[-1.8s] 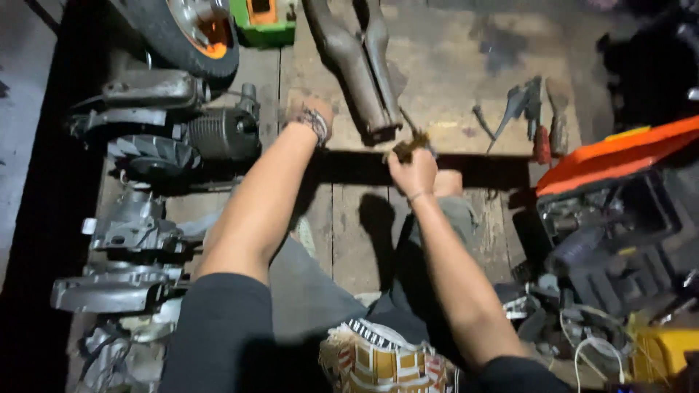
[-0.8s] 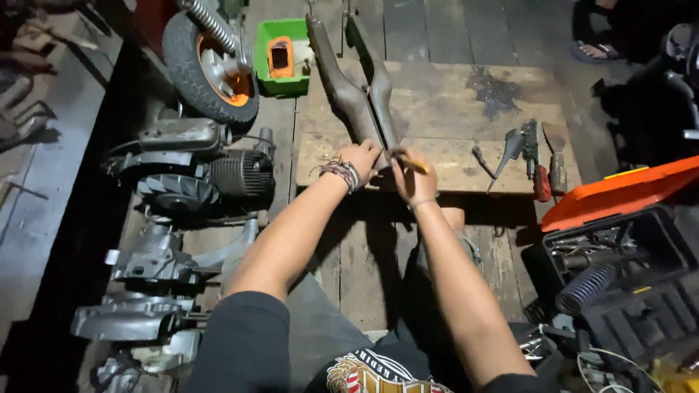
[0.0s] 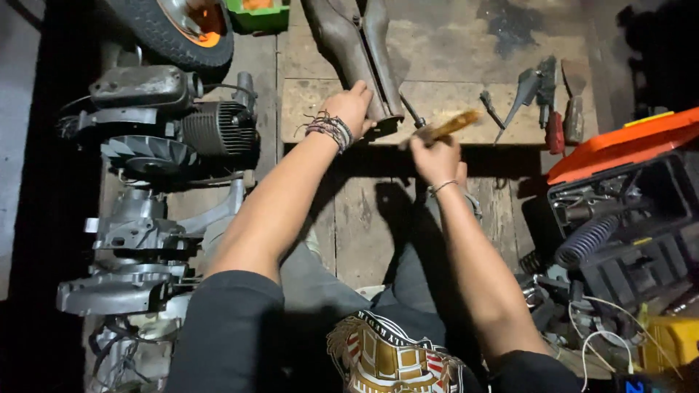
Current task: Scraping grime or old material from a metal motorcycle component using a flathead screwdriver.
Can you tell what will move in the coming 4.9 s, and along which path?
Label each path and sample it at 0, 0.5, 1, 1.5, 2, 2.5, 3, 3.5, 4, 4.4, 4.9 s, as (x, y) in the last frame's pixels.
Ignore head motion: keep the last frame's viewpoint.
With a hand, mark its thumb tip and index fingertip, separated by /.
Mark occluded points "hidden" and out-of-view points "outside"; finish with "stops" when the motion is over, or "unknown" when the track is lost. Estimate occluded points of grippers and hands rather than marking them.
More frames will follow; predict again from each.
yellow-handled paintbrush: (441, 130) (456, 99) (436, 83) stops
small dark wire brush: (491, 109) (491, 109) (492, 108) (437, 109) (394, 124) (391, 122) (396, 126) (408, 123) (398, 133) (395, 123) (398, 116)
left hand: (369, 124)/(366, 101) (369, 122)/(368, 94) (371, 122)/(367, 94) (368, 121)/(366, 95) (363, 121)/(369, 91) (361, 121)/(370, 90) (358, 117)/(371, 92) (349, 125)/(373, 86) (356, 122)/(371, 91) stops
right hand: (415, 141)/(424, 142) (449, 102)/(465, 102) (493, 123)/(504, 126) (437, 121)/(434, 109) (395, 135)/(402, 134) (394, 129)/(400, 130) (396, 142)/(403, 142) (414, 132)/(412, 133) (404, 143)/(403, 141) (396, 133)/(400, 133) (398, 121)/(401, 122)

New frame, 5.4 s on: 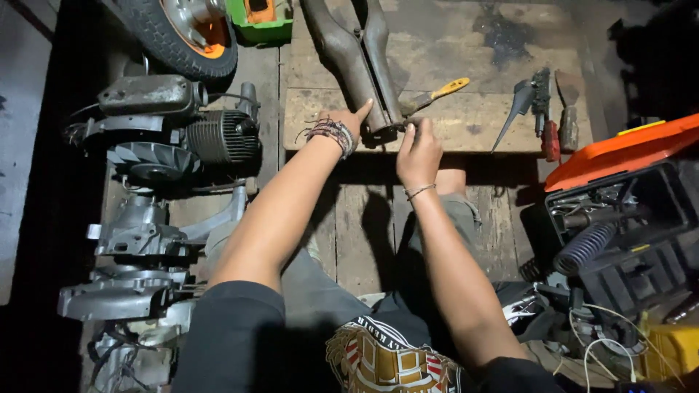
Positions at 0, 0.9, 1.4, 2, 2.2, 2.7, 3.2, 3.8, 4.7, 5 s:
forked metal motorcycle part: (359, 49) (358, 50) (359, 52) (355, 52) (360, 54) (362, 49) (358, 51) (359, 51) (342, 53) (342, 52)
small dark wire brush: (407, 122) (395, 120) (399, 123) (402, 136) (438, 133) (462, 124) stops
black-handled flathead screwdriver: (408, 129) (408, 129) (408, 129) (408, 129) (408, 129) (408, 129) (408, 129) (418, 144) (379, 160) (370, 157)
left hand: (355, 136)/(367, 103) (355, 134)/(368, 104) (357, 135)/(368, 103) (351, 134)/(366, 105) (355, 134)/(368, 104) (353, 135)/(368, 104) (366, 137)/(370, 101) (378, 124)/(376, 112) (352, 134)/(339, 114) (351, 133)/(338, 117)
right hand: (414, 128)/(411, 126) (399, 123)/(398, 121) (403, 126)/(401, 127) (407, 143)/(403, 141) (444, 136)/(441, 136) (456, 133)/(464, 123) (421, 152)/(433, 144) (424, 156)/(422, 155) (388, 176)/(386, 151) (383, 172)/(376, 149)

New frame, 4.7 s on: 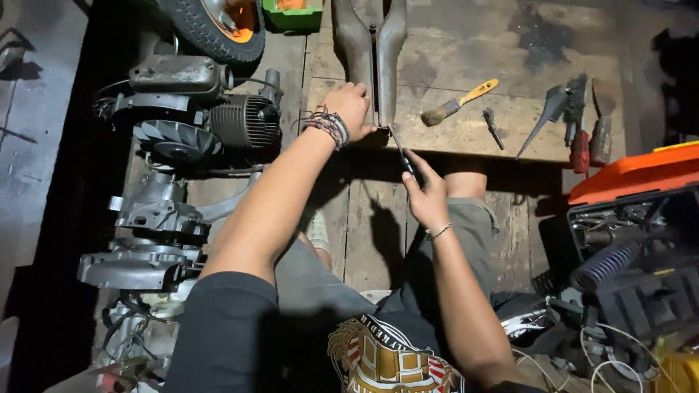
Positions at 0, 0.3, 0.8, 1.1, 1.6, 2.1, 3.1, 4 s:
black-handled flathead screwdriver: (404, 157) (398, 158) (397, 148) (395, 148) (393, 144) (391, 145) (390, 139) (389, 147)
right hand: (406, 174)/(407, 148) (402, 169)/(397, 146) (396, 161)/(393, 141) (396, 165)/(392, 142) (392, 167)/(391, 141) (390, 170)/(389, 141) (394, 165)/(391, 133) (394, 178)/(390, 143)

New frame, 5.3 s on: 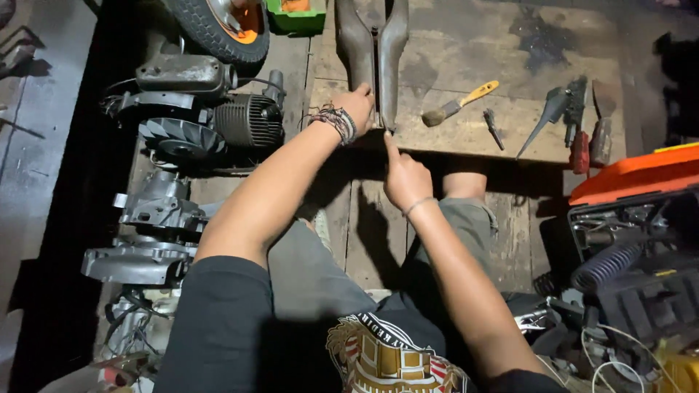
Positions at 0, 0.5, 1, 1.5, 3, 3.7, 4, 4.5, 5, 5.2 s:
black-handled flathead screwdriver: (388, 135) (388, 133) (405, 150) (393, 143) (388, 132) (389, 129) (396, 130) (398, 135) (395, 128) (394, 124)
right hand: (393, 171)/(389, 136) (389, 169)/(388, 132) (406, 165)/(406, 143) (387, 167)/(390, 141) (383, 159)/(389, 135) (382, 156)/(388, 131) (383, 144)/(390, 120) (385, 149)/(392, 127) (386, 138)/(395, 120) (386, 136)/(393, 118)

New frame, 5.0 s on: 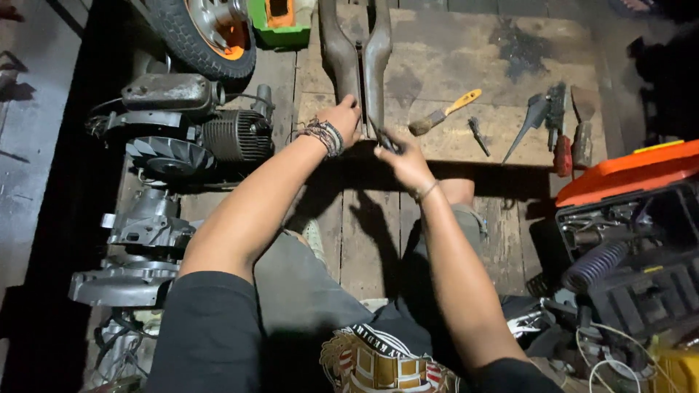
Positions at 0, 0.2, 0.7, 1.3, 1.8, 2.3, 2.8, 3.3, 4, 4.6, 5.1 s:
black-handled flathead screwdriver: (382, 139) (381, 135) (382, 142) (380, 118) (381, 115) (379, 139) (380, 138) (374, 125) (380, 141) (379, 137) (381, 147)
right hand: (374, 149)/(382, 130) (373, 147)/(380, 129) (378, 154)/(380, 132) (379, 130)/(381, 110) (375, 127)/(376, 108) (381, 159)/(378, 135) (379, 158)/(376, 131) (375, 153)/(375, 120) (381, 163)/(377, 134) (380, 160)/(376, 132) (381, 171)/(377, 142)

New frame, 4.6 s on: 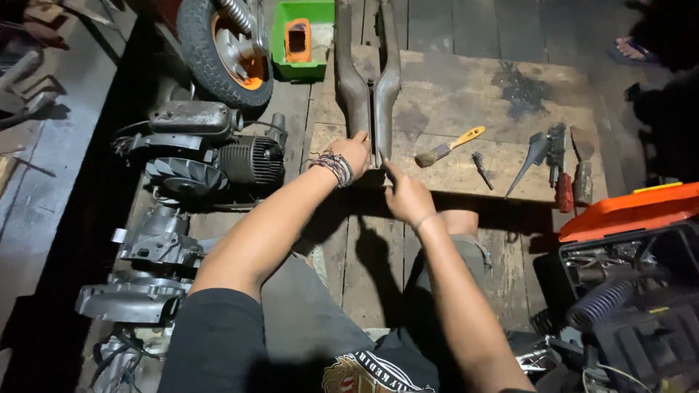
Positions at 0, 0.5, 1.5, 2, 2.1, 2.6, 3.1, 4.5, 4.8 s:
black-handled flathead screwdriver: (387, 169) (389, 179) (388, 182) (391, 184) (390, 192) (390, 180) (388, 177) (410, 204) (404, 171)
right hand: (387, 191)/(384, 165) (388, 202)/(385, 175) (387, 202)/(383, 177) (386, 196)/(385, 172) (386, 203)/(386, 178) (386, 190)/(388, 172) (392, 185)/(391, 173) (409, 214)/(416, 197) (401, 182)/(407, 169)

